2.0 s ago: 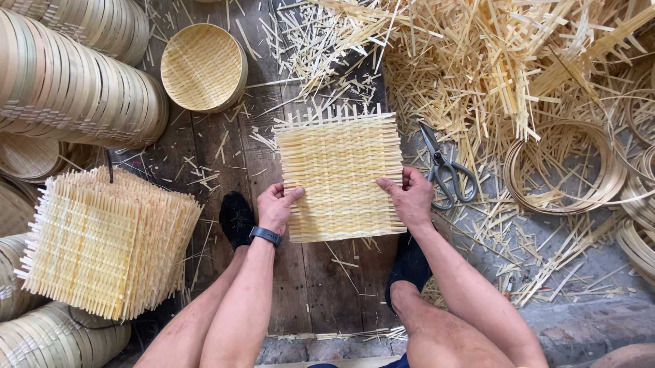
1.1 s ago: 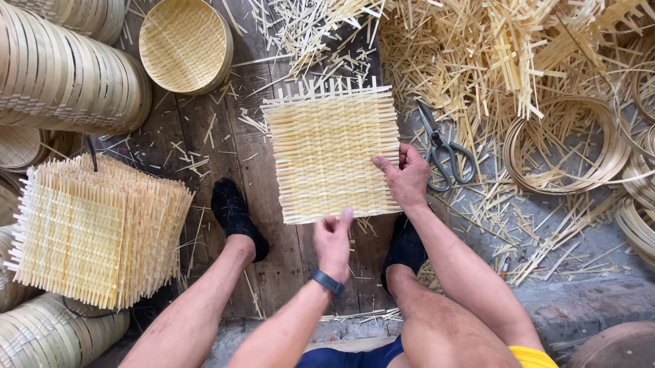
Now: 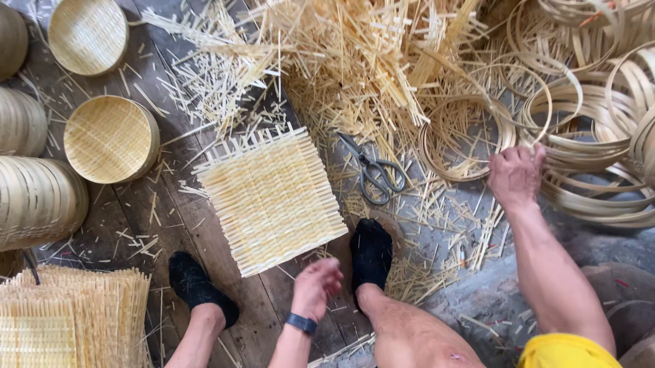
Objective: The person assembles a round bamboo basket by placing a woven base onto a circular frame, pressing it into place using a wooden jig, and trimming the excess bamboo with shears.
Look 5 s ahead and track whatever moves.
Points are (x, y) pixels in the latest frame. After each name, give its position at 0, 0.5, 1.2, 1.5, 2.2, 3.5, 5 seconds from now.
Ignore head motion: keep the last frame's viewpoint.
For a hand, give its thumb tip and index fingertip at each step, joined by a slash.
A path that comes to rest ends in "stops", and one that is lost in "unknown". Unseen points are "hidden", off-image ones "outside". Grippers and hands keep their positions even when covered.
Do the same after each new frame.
thin bamboo hoop: (504, 110) (479, 163) outside (313, 346) (136, 260) (169, 254) (253, 243)
left hand: (330, 261)/(329, 261) (359, 226)/(356, 200) (237, 201)/(289, 252) (221, 216)/(254, 260) (41, 299)/(78, 283) (95, 277)/(125, 265) (203, 234)/(217, 254)
right hand: (494, 163)/(492, 162) (380, 230)/(362, 213) (292, 273)/(292, 255) (245, 273)/(231, 262) (338, 314)/(324, 302) (336, 323)/(326, 316) (328, 165)/(332, 191)

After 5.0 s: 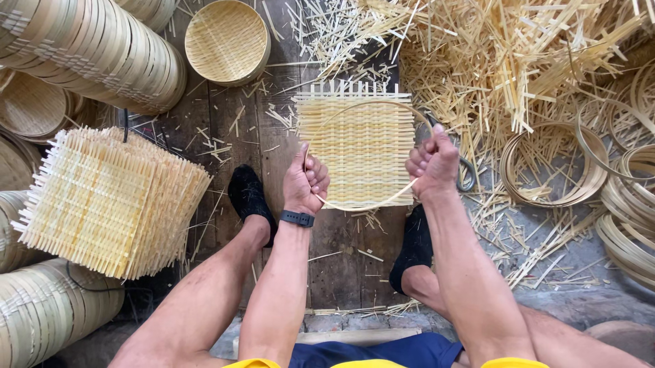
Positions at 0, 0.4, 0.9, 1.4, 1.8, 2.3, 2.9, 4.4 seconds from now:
woven bamboo mat: (356, 148) (356, 148) (356, 148) (356, 148) (356, 148) (356, 148) (360, 135) (354, 150)
thin bamboo hoop: (370, 155) (358, 152) (357, 159) (357, 159) (357, 159) (357, 165) (360, 157) (355, 159)
left hand: (302, 143)/(307, 165) (310, 150)/(307, 144) (314, 163)/(308, 158) (315, 164)/(306, 159) (315, 164)/(307, 157) (315, 171)/(308, 166) (353, 119)/(352, 110) (351, 113)/(344, 123)
right hand: (439, 125)/(433, 149) (404, 147)/(408, 141) (400, 154)/(404, 146) (399, 155)/(406, 148) (399, 156)/(406, 149) (398, 161)/(404, 154) (344, 202)/(337, 164) (376, 112)/(376, 133)

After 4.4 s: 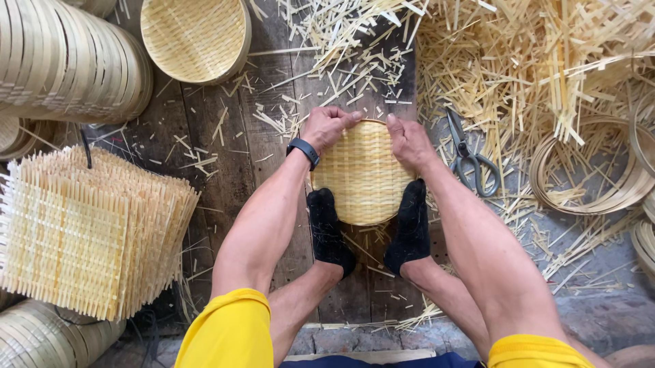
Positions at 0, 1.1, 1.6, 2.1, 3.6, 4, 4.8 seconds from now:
woven bamboo mat: (364, 172) (363, 180) (369, 178) (370, 175) (371, 187) (370, 189) (368, 197)
thin bamboo hoop: (364, 172) (365, 177) (369, 176) (370, 173) (371, 186) (371, 188) (369, 197)
metal shears: (466, 154) (466, 154) (466, 154) (466, 154) (427, 204) (426, 199) (424, 214)
round wooden jig with handle: hidden hidden hidden (368, 165) (372, 186) (373, 188) (370, 195)
left hand: (360, 116)/(351, 125) (316, 152)/(317, 158) (378, 141)/(360, 118) (368, 197)/(375, 192) (389, 216)/(398, 167) (382, 216)/(401, 176) (376, 223)/(375, 171)
right hand: (391, 116)/(391, 135) (322, 134)/(345, 135) (484, 129)/(496, 135) (527, 246)/(528, 238) (412, 212)/(421, 222) (413, 213)/(426, 224) (406, 217)/(414, 223)

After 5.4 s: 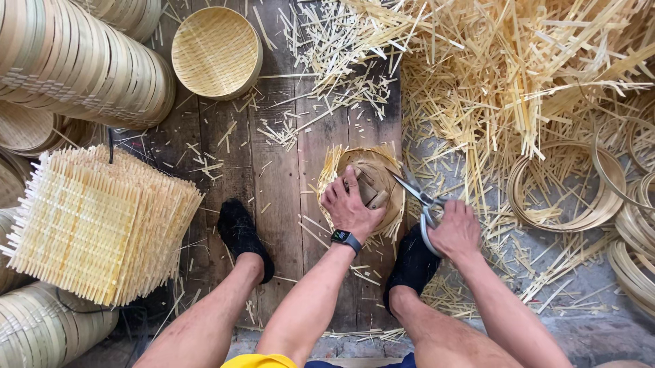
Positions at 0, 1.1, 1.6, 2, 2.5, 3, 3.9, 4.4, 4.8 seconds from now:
metal shears: (423, 202) (424, 181) (425, 181) (422, 180) (423, 180) (425, 185) (425, 181) (419, 178) (416, 178)
left hand: (385, 201)/(349, 166) (368, 221)/(377, 166) (369, 216)/(363, 167) (361, 218)/(371, 171) (379, 209)/(340, 165) (382, 202)/(329, 169) (371, 221)/(353, 162) (361, 225)/(369, 170) (375, 212)/(350, 164)
right hand: (423, 216)/(450, 208) (446, 186)/(455, 186) (443, 186)/(453, 185) (437, 189)/(449, 185) (441, 186)/(451, 182) (423, 202)/(453, 184) (436, 191)/(453, 180) (423, 188)/(447, 167) (424, 190)/(450, 174)

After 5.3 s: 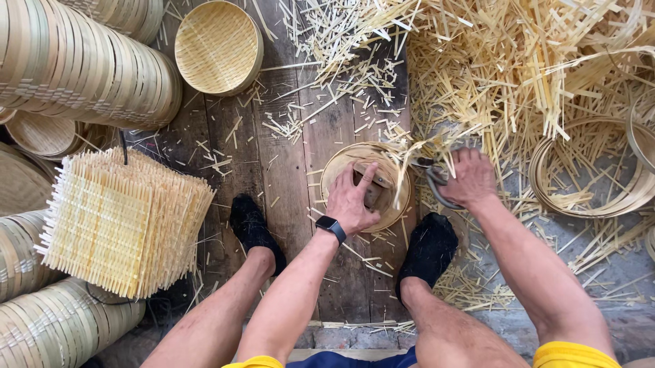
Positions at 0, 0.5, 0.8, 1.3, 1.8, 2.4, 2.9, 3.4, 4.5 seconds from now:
woven bamboo mat: (366, 187) (365, 189) (363, 192) (360, 195) (360, 198) (368, 199) (374, 204) (374, 205) (364, 187)
thin bamboo hoop: (366, 187) (365, 189) (363, 192) (360, 195) (360, 198) (368, 199) (374, 204) (374, 205) (364, 187)
metal shears: (427, 166) (432, 159) (436, 157) (425, 161) (479, 188) (463, 153) stops
round wooden jig with handle: (367, 187) (366, 189) (364, 192) (361, 196) (359, 199) (367, 201) (373, 207) (373, 207) (363, 188)
woven bamboo offcut strip: (420, 151) (420, 151) (420, 151) (420, 151) (449, 230) (404, 92) (382, 26) stops
left hand: (375, 212)/(376, 159) (369, 218)/(381, 167) (357, 221)/(385, 180) (345, 220)/(383, 192) (405, 241)/(406, 231) (368, 158)/(358, 151) (386, 161)/(377, 156) (337, 192)/(332, 191) (346, 215)/(350, 213)
right hand: (435, 179)/(459, 158) (437, 174)/(461, 154) (437, 169)/(460, 163) (438, 173)/(457, 168) (466, 197)/(484, 206) (443, 186)/(451, 175) (413, 192)/(419, 193) (413, 199)/(422, 194) (399, 202)/(399, 208)

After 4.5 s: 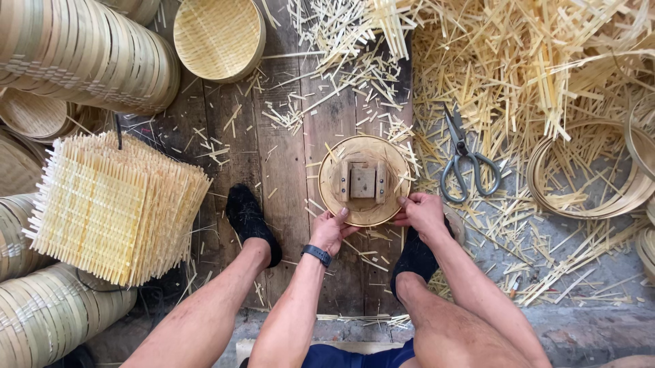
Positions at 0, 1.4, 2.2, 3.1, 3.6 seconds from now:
woven bamboo mat: (364, 181) (337, 166) (354, 152) (216, 18) (209, 23)
thin bamboo hoop: (364, 181) (337, 166) (354, 152) (216, 18) (209, 23)
round wooden jig with handle: (363, 182) (447, 185) (422, 210) (433, 212) (436, 216)
left hand: (345, 208)/(349, 206) (297, 127)/(301, 151) (379, 196)/(380, 175) (239, 74)/(247, 63) (230, 76)/(239, 67)
right hand: (398, 197)/(398, 203) (473, 200)/(449, 176) (449, 226)/(433, 207) (465, 226)/(449, 206) (471, 221)/(454, 200)

